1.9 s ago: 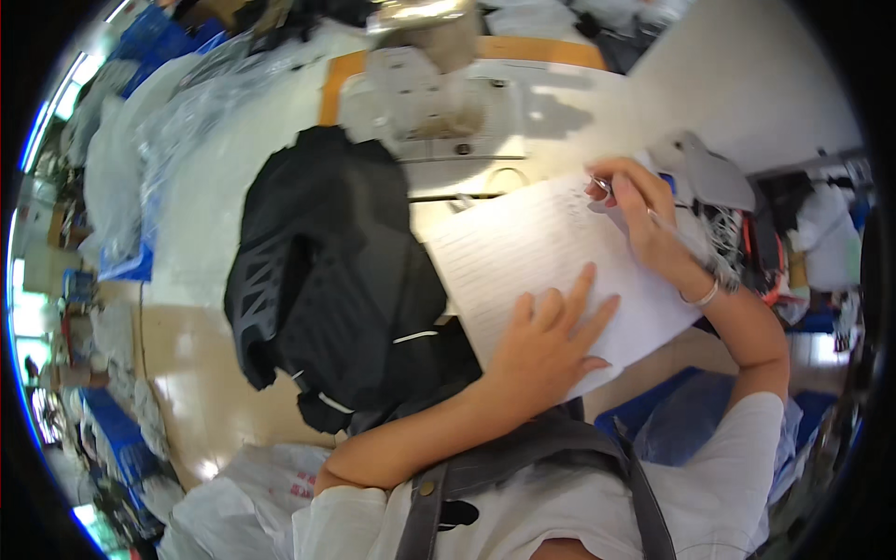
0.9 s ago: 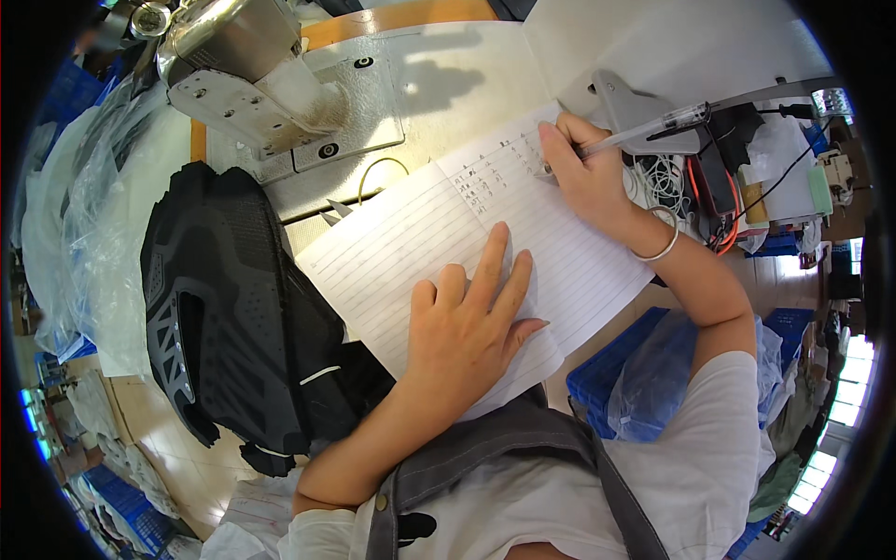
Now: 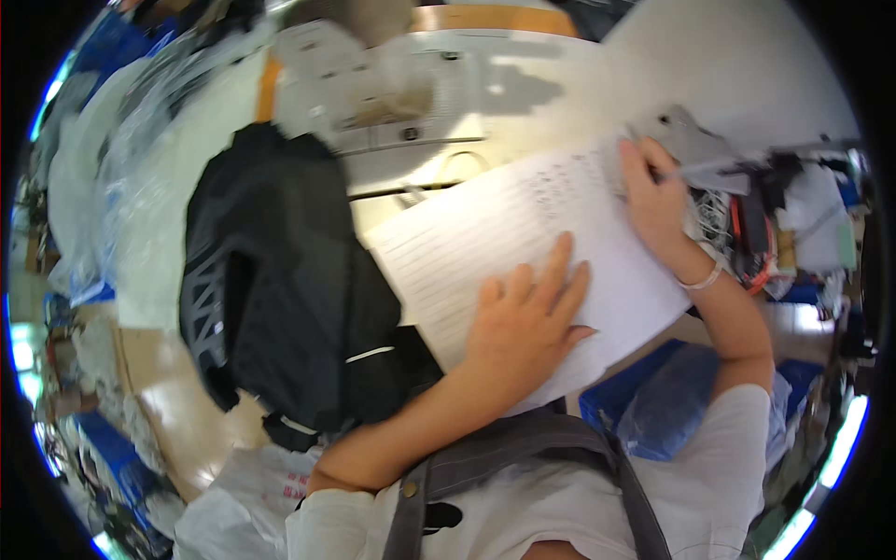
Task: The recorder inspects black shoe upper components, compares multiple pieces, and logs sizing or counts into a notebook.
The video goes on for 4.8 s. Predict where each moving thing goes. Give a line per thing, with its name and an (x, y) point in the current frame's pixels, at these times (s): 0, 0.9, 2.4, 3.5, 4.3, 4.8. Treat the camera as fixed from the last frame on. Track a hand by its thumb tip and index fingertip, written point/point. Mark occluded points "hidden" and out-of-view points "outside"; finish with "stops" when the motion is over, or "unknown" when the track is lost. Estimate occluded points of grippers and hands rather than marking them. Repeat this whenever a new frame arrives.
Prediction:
clear ballpoint pen: (683, 172) (695, 180) (688, 206) (687, 224) (667, 210) (658, 239)
open lined notebook: (539, 259) (528, 258) (544, 271) (539, 274) (550, 270) (563, 276)
tied bundle of black shoe uppers: (273, 273) (273, 273) (261, 270) (167, 212) (140, 253) (140, 253)
tied bundle of black shoe uppers: (375, 315) (375, 315) (375, 315) (375, 315) (313, 257) (315, 255)
left hand: (584, 337)/(587, 273) (575, 342)/(571, 284) (324, 319)/(270, 223) (174, 206)/(155, 186) (277, 201)/(245, 186) (266, 179)/(239, 176)
right hand: (620, 145)/(638, 177) (620, 156)/(639, 186) (626, 157)/(638, 180) (617, 165)/(628, 174) (600, 162)/(590, 146) (578, 192)/(570, 167)

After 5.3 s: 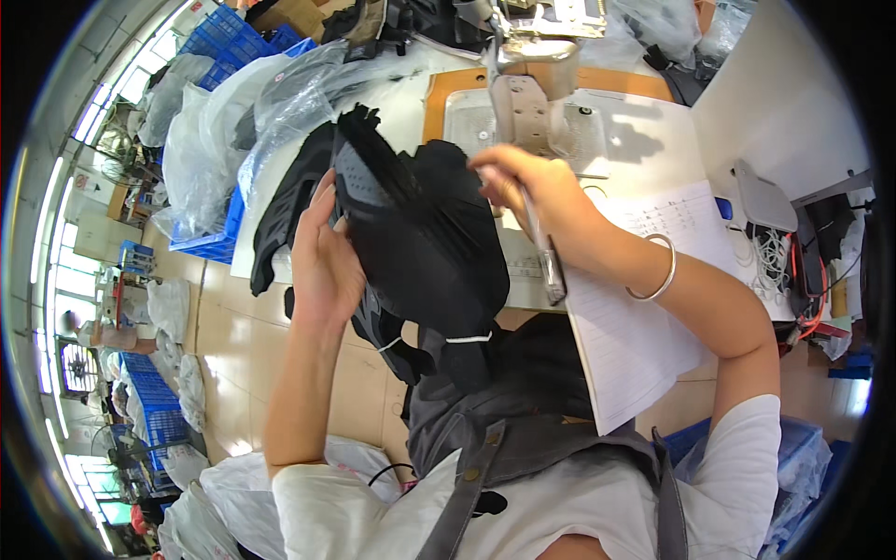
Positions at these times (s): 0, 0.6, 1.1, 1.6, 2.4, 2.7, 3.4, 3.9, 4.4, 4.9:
clear ballpoint pen: (538, 235) (501, 293) (512, 246) (522, 265) (503, 263) (504, 263) (506, 254) (506, 271) (485, 267) (489, 269)
tied bundle of black shoe uppers: (427, 238) (406, 245) (406, 248) (414, 253) (417, 252) (416, 252) (411, 252) (410, 251) (405, 249) (404, 247)
left hand: (327, 191)/(351, 167) (421, 213)/(376, 170) (399, 230)/(415, 203) (395, 244)/(410, 211) (397, 238)/(408, 208) (398, 238)/(410, 206) (386, 253)/(404, 213) (375, 258)/(397, 216) (371, 261)/(397, 213) (371, 259)/(397, 205)
right hand: (486, 172)/(481, 161) (441, 257)/(435, 137) (471, 198)/(468, 153) (467, 228)/(465, 201) (442, 248)/(456, 192) (443, 247)/(456, 191) (450, 225)/(463, 164) (448, 229)/(453, 208) (453, 235)/(423, 188) (453, 235)/(428, 202)

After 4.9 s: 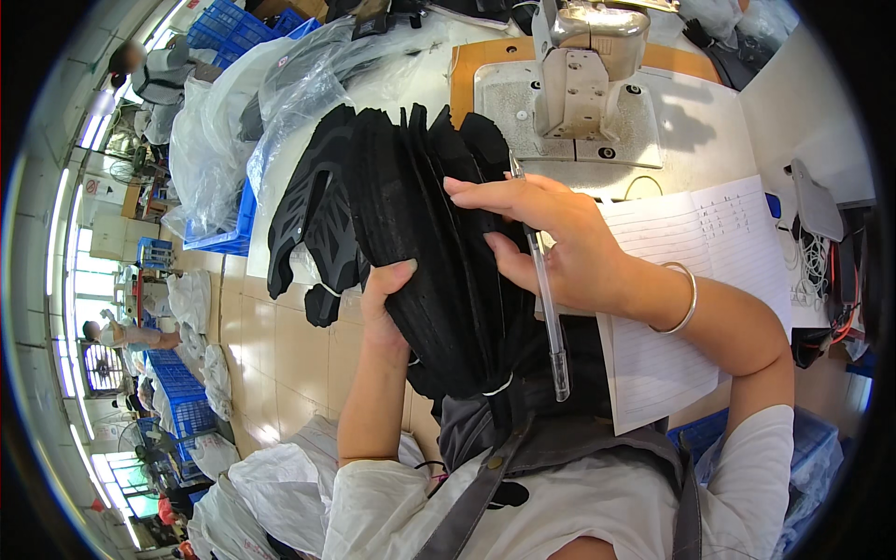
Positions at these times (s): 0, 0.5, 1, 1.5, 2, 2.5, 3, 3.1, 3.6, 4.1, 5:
clear ballpoint pen: (542, 283) (533, 270) (530, 270) (526, 275) (521, 281) (520, 278) (508, 284) (506, 288) (528, 288) (484, 272) (499, 290)
tied bundle of black shoe uppers: (441, 255) (441, 256) (443, 256) (444, 257) (457, 251) (460, 253) stops
right hand: (498, 240)/(469, 204) (502, 246)/(473, 221) (507, 239)/(461, 210) (510, 253)/(476, 244) (474, 276)/(485, 219) (485, 258)/(487, 228) (474, 279)/(487, 236) (472, 288)/(489, 239) (497, 270)/(490, 237) (503, 257)/(487, 237) (490, 261)/(502, 243)

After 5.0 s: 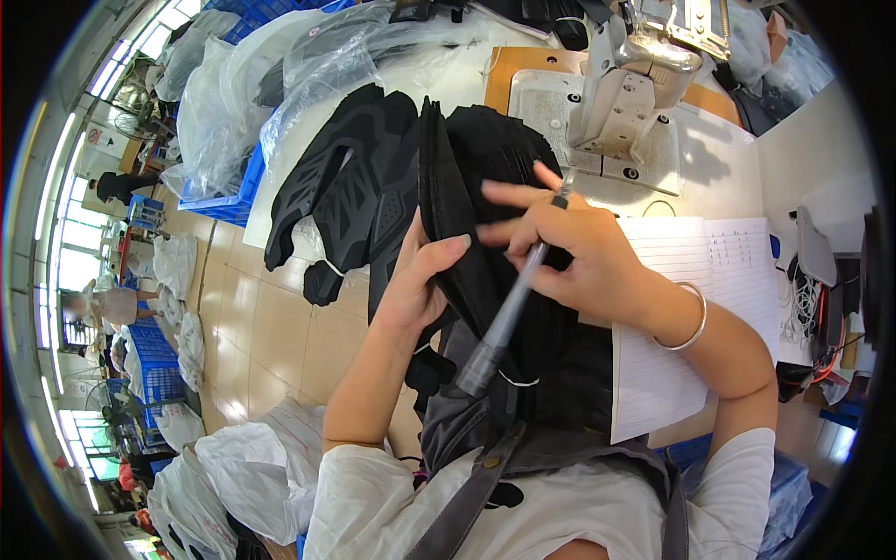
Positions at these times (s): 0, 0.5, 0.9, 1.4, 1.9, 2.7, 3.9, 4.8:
clear ballpoint pen: (519, 287) (554, 283) (532, 281) (541, 290) (541, 297) (610, 302) (581, 253) (542, 286)
tied bundle of black shoe uppers: (490, 248) (489, 245) (486, 246) (486, 246) (484, 248) (498, 248) (502, 251) (517, 160)
tied bundle of black shoe uppers: (393, 228) (393, 228) (393, 228) (393, 228) (393, 228) (393, 228) (393, 228) (430, 216)
left hand: (458, 244)/(459, 185) (448, 243)/(467, 191) (440, 250)/(461, 193) (442, 255)/(452, 186) (446, 253)/(452, 184) (409, 220)/(427, 163) (415, 172)/(428, 157) (485, 228)/(483, 201)
right hand: (514, 258)/(531, 241) (501, 289)/(539, 247) (510, 272)/(492, 217) (508, 270)/(495, 228) (506, 269)/(500, 229) (532, 236)/(521, 188) (514, 226)/(521, 165) (516, 268)/(495, 199)

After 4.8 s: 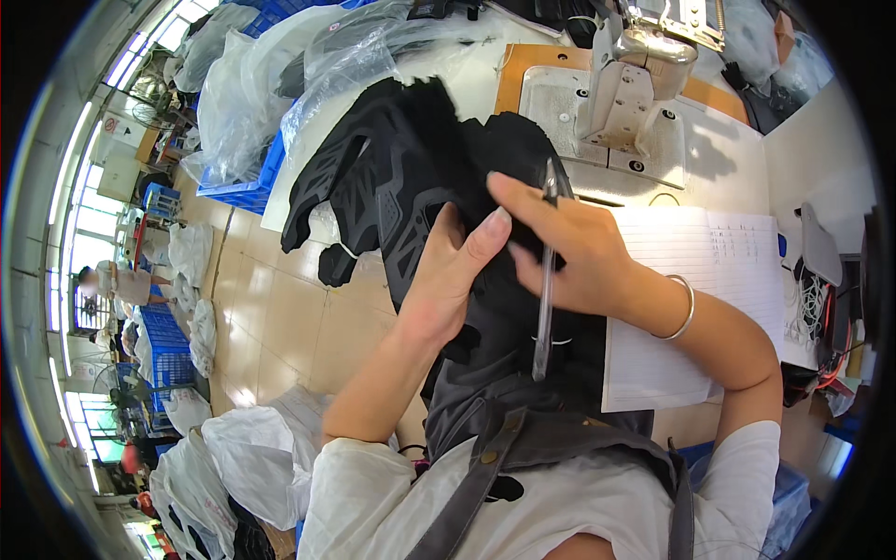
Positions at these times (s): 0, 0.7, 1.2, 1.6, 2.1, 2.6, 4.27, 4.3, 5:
clear ballpoint pen: (547, 270) (574, 271) (569, 263) (577, 273) (565, 230) (567, 265) (570, 252) stops
tied bundle of black shoe uppers: (441, 196) (447, 217) (460, 217) (461, 212) (471, 206) stops
left hand: (493, 210)/(493, 188) (416, 207)/(465, 188) (421, 200)/(464, 176) (412, 199)/(454, 176) (428, 195)/(460, 171) (412, 194)/(459, 171) (407, 195)/(458, 173) (405, 196)/(456, 174) (416, 194)/(457, 170)
right hand: (523, 254)/(503, 186) (509, 281)/(494, 197) (541, 224)/(503, 179) (511, 246)/(513, 207) (540, 192)/(533, 152) (518, 240)/(507, 191) (507, 273)/(503, 201) (508, 271)/(502, 202) (533, 228)/(501, 175)

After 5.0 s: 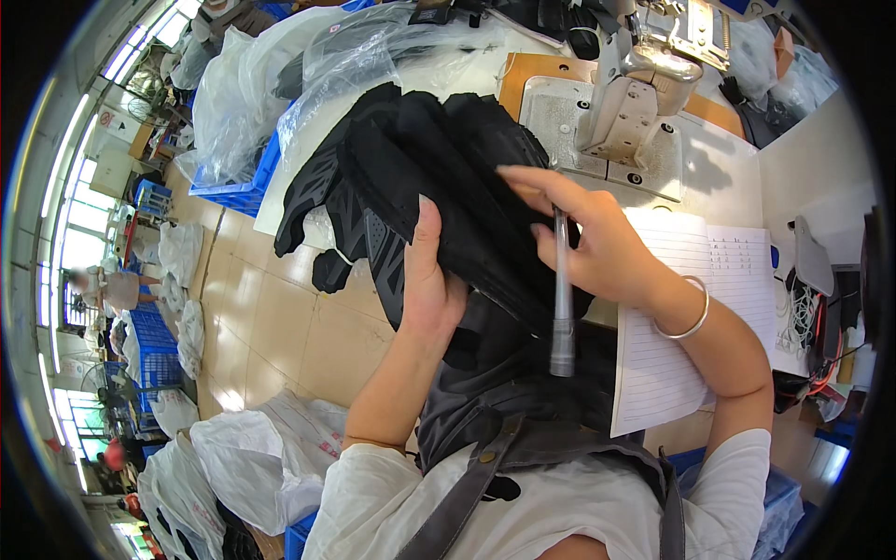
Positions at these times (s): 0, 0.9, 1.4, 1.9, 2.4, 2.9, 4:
clear ballpoint pen: (563, 266) (568, 270) (581, 267) (570, 273) (570, 274) (569, 282) (716, 178)
left hand: (416, 202)/(456, 178) (410, 201)/(459, 179) (422, 198)/(462, 179) (417, 200)/(458, 175) (407, 201)/(460, 181) (417, 198)/(455, 173) (489, 205)/(489, 192)
right hand: (533, 239)/(502, 185) (513, 274)/(513, 223) (526, 252)/(508, 223) (518, 253)/(514, 221) (530, 245)/(511, 214) (514, 269)/(503, 235) (668, 127)/(572, 103)

